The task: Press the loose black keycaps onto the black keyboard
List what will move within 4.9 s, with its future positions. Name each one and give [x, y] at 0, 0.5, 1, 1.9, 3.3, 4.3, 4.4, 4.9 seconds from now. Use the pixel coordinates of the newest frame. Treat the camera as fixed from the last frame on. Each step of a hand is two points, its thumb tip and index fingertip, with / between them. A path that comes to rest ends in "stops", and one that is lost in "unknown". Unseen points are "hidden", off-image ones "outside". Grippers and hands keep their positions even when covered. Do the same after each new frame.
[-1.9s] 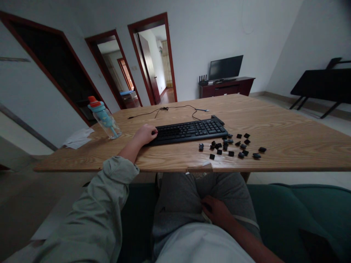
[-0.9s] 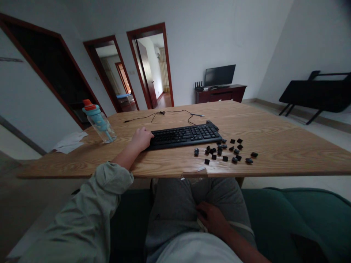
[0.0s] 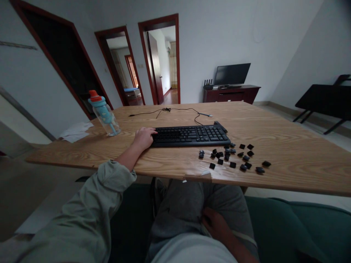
black keycap: [201, 156] [201, 156] [201, 156] [171, 129] [145, 136] stops
left hand: [149, 136]/[156, 133] [157, 137]/[157, 135] [195, 153]/[195, 149] [177, 136]/[176, 134] [149, 137]/[150, 137] stops
right hand: [204, 220]/[202, 222] [202, 214]/[201, 217] [204, 207]/[203, 210] [203, 211]/[202, 214] stops

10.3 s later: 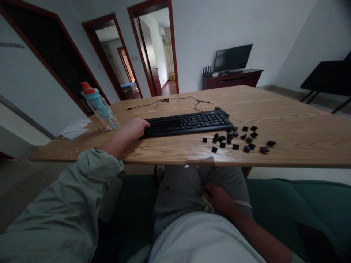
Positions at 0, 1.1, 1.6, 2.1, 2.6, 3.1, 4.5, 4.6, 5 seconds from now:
black keycap: [205, 140] [202, 140] [173, 128] [145, 127] stops
left hand: [143, 130]/[149, 128] [201, 142]/[203, 140] [179, 132]/[179, 132] [151, 130]/[152, 129] [148, 130]/[151, 130] stops

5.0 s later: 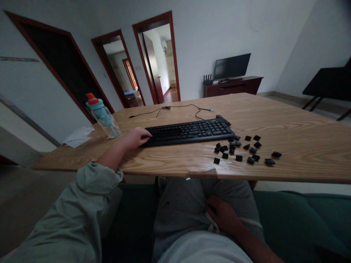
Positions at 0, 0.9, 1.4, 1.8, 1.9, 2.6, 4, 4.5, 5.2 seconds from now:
black keycap: [217, 161] [217, 161] [205, 153] [148, 130] [147, 129] [144, 121] [150, 135] [151, 136] hidden
left hand: [148, 138]/[152, 137] [202, 161]/[207, 154] [205, 157]/[208, 156] [156, 132]/[153, 131] [155, 131]/[153, 131] [142, 122]/[144, 118] [153, 137]/[155, 137] [150, 138]/[154, 137] [213, 152]/[214, 153]
right hand: [208, 207]/[205, 208] [208, 206]/[206, 208] [208, 207]/[206, 209] [208, 207]/[206, 209] [208, 207]/[206, 209] [208, 206]/[205, 207] [237, 199]/[236, 189] stops

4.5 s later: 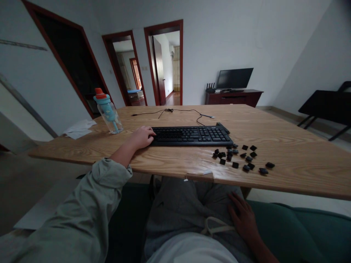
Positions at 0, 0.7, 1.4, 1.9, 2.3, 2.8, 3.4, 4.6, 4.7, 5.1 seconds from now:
black keycap: [214, 156] [211, 154] [191, 146] [146, 134] [150, 136] [150, 137] [150, 136] [151, 136] [151, 137] hidden
left hand: [152, 137]/[156, 137] [212, 156]/[213, 157] [192, 149]/[191, 146] [149, 137]/[149, 134] [155, 138]/[153, 136] [152, 139]/[154, 138] [153, 138]/[154, 137] [155, 138]/[157, 137] [155, 138]/[158, 138] [159, 139]/[160, 139]

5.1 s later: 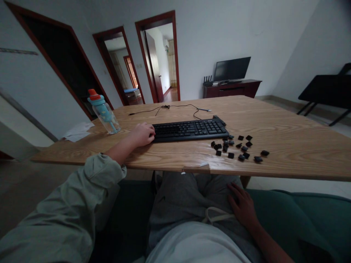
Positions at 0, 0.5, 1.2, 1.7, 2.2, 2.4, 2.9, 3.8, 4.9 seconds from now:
black keycap: [213, 144] [212, 142] [196, 146] [192, 148] [152, 126] stops
left hand: [155, 135]/[157, 135] [214, 145]/[216, 142] [196, 148]/[199, 146] [192, 152]/[191, 150] [157, 128]/[158, 127] [154, 132]/[156, 131] stops

